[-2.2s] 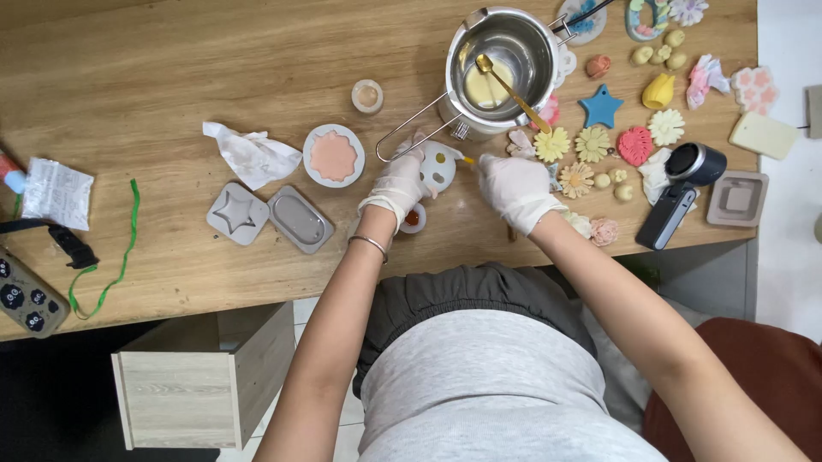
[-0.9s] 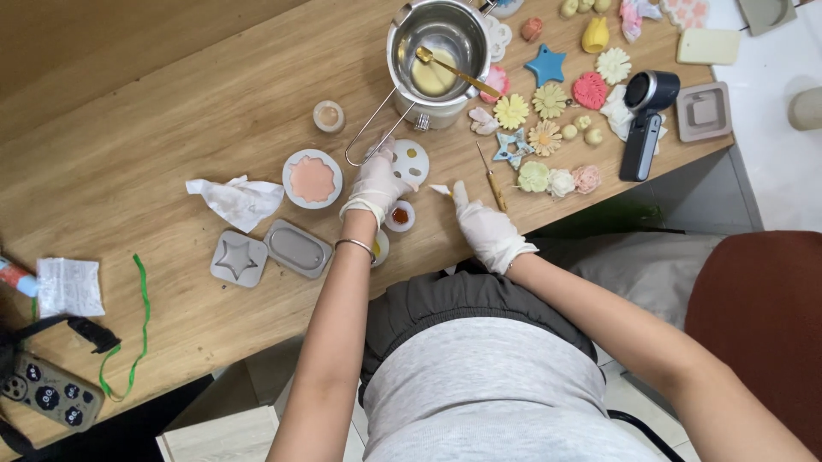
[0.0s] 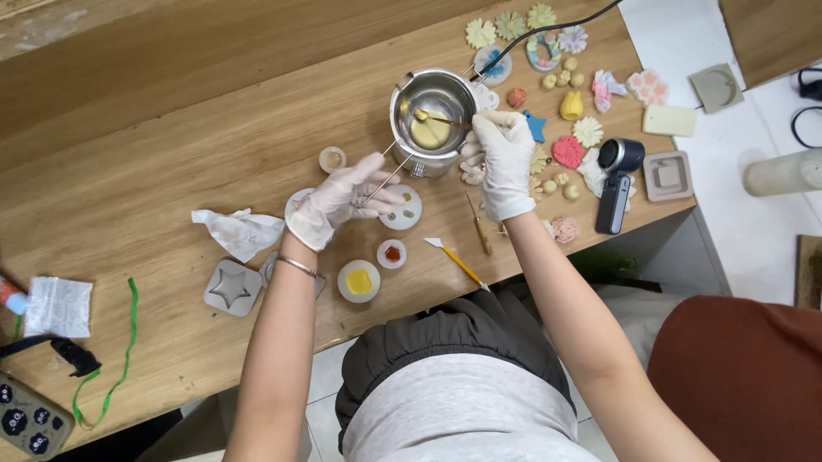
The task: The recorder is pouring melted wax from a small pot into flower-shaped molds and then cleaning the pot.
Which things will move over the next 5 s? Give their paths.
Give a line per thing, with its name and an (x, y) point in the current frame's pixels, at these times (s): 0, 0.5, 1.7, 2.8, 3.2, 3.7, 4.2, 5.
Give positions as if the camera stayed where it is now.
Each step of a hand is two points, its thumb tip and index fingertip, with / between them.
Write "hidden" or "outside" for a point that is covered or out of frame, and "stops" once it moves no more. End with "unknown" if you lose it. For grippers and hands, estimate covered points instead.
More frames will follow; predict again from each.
steel melting pot with wire handle: (434, 113) (438, 115) (442, 117) (445, 122) stops
long gold spoon: (455, 123) (477, 119) (481, 146) (451, 196) (463, 184) (493, 137) (484, 139) (484, 156)
left hand: (376, 155)/(397, 183) (410, 178)/(401, 201) (398, 171)/(391, 190) (301, 188)/(312, 186) (366, 157)/(351, 155) (401, 178)/(389, 187) (414, 183)/(396, 187) (368, 164)/(360, 157)
right hand: (479, 117)/(482, 118) (513, 94)/(495, 107) (534, 117)/(510, 130) (477, 169)/(472, 182) (517, 162)/(487, 177) (532, 110)/(511, 126) (524, 106)/(513, 121) (541, 126)/(516, 142)

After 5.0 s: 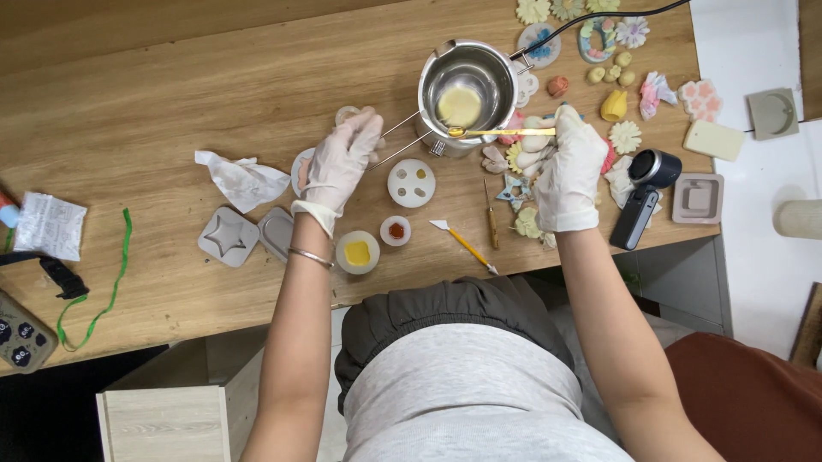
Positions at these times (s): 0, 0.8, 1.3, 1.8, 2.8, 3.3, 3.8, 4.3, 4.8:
long gold spoon: (503, 132) (458, 169) (472, 166) (523, 100) (507, 115) (510, 126) (465, 169) (435, 180) (512, 118)
left hand: (379, 121)/(372, 113) (255, 200)/(268, 188) (385, 162)/(353, 109) (396, 153)/(391, 150) (417, 160)/(401, 150) (391, 154)/(382, 135) (343, 146)/(332, 128) (340, 160)/(322, 133) (389, 158)/(376, 143)
right hand: (571, 108)/(540, 122) (477, 161)/(466, 166) (522, 169)/(498, 164) (572, 75)/(545, 89) (551, 87)/(538, 100) (568, 100)/(546, 115) (510, 150)/(492, 157) (451, 199)/(443, 184) (578, 108)/(544, 114)

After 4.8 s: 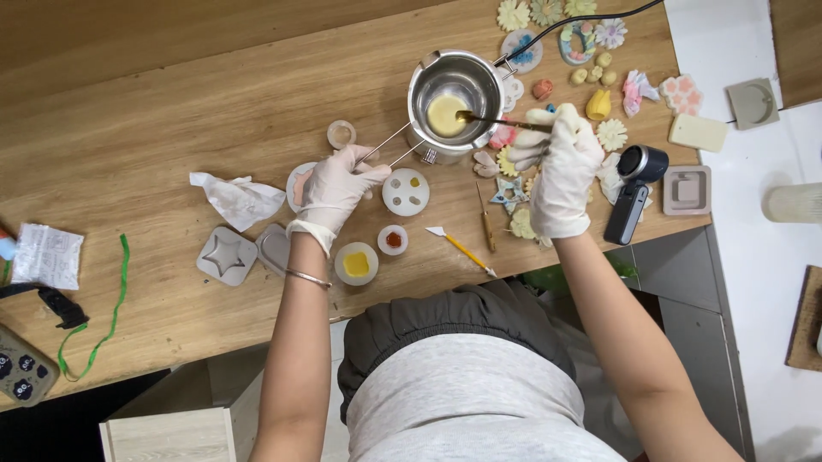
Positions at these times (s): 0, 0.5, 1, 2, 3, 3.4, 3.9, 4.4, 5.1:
steel melting pot with wire handle: (456, 101) (459, 102) (468, 96) (457, 104) (458, 102) (455, 101) (460, 96) (471, 91) (463, 98)
long gold spoon: (507, 123) (501, 105) (498, 108) (489, 142) (433, 191) (481, 152) (503, 102) (498, 108) (510, 115)
left hand: (389, 169)/(375, 156) (400, 174)/(376, 151) (425, 169)/(400, 140) (385, 173)/(366, 142) (342, 178)/(318, 149) (388, 167)/(373, 145) (398, 166)/(379, 157) (425, 167)/(405, 149) (404, 173)/(382, 149)
right hand: (572, 110)/(538, 118) (545, 65)/(527, 87) (540, 77)/(529, 87) (541, 110)/(518, 127) (447, 200)/(445, 190) (538, 146)/(512, 146) (555, 64)/(532, 84) (548, 73)/(529, 87) (566, 85)/(541, 102)

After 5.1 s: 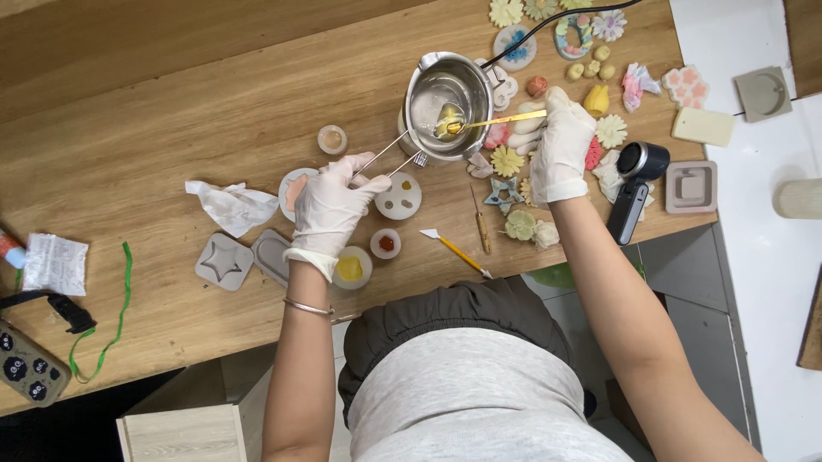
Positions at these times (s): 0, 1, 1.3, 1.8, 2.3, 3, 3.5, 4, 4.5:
long gold spoon: (501, 119) (449, 189) (424, 202) (489, 145) (491, 122) (492, 126) (469, 176) (453, 186) (424, 204)
left hand: (390, 183)/(370, 158) (372, 178)/(354, 152) (370, 178)/(354, 152) (374, 178)/(356, 150) (387, 177)/(366, 146) (381, 176)/(360, 143) (368, 172)/(351, 143) stops
right hand: (558, 88)/(533, 106) (479, 178)/(467, 168) (430, 216)/(431, 201) (539, 139)/(512, 139) (542, 98)/(524, 111) (545, 105)/(523, 117) (523, 153)/(497, 166) (489, 171)/(476, 162) (438, 226)/(431, 208)

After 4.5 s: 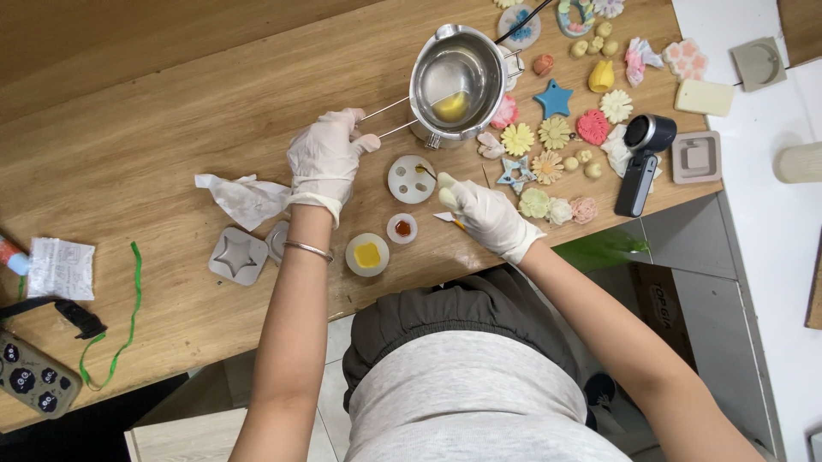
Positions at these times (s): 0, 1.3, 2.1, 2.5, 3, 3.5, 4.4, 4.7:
long gold spoon: (437, 177) (491, 116) (477, 157) (461, 165) (437, 177) (511, 110) (488, 114) (481, 127)
left hand: (379, 143)/(362, 116) (386, 144)/(369, 123) (375, 142)/(362, 113) (371, 134)/(361, 107) (375, 136)/(362, 108) (374, 138)/(363, 111) (380, 132)/(366, 99) (372, 136)/(357, 102)
right hand: (452, 199)/(445, 181) (536, 97)/(520, 106) (525, 137)/(502, 148) (499, 147)/(482, 152) (458, 197)/(446, 179) (562, 104)/(537, 105) (541, 101)/(518, 110) (540, 110)/(515, 120)

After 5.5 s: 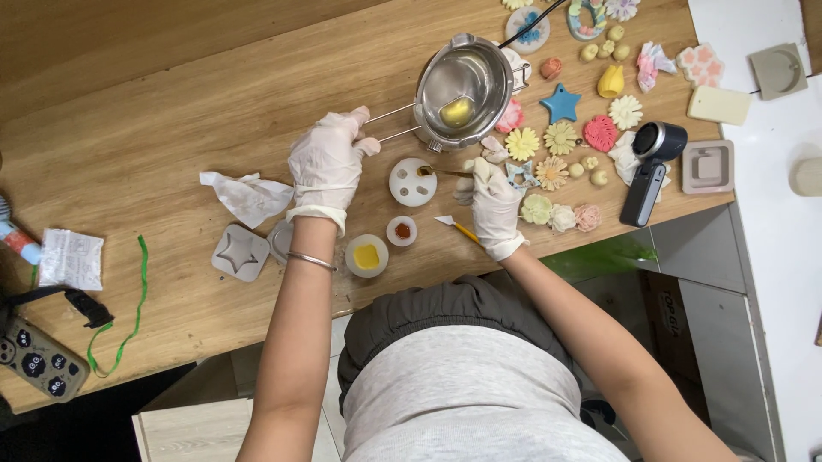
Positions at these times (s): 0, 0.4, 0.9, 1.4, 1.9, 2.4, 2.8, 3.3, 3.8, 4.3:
long gold spoon: (456, 173) (437, 180) (500, 118) (495, 115) (495, 118) (467, 166) (459, 172) (446, 177) (510, 112) (488, 123)
right hand: (483, 166)/(469, 170) (453, 199)/(451, 186) (542, 115)/(524, 113) (545, 97)/(524, 107) (552, 102)/(527, 111) (520, 147)/(493, 158) (495, 159)/(478, 164) (464, 191)/(462, 175) (558, 108)/(534, 110) (541, 111)/(517, 119)

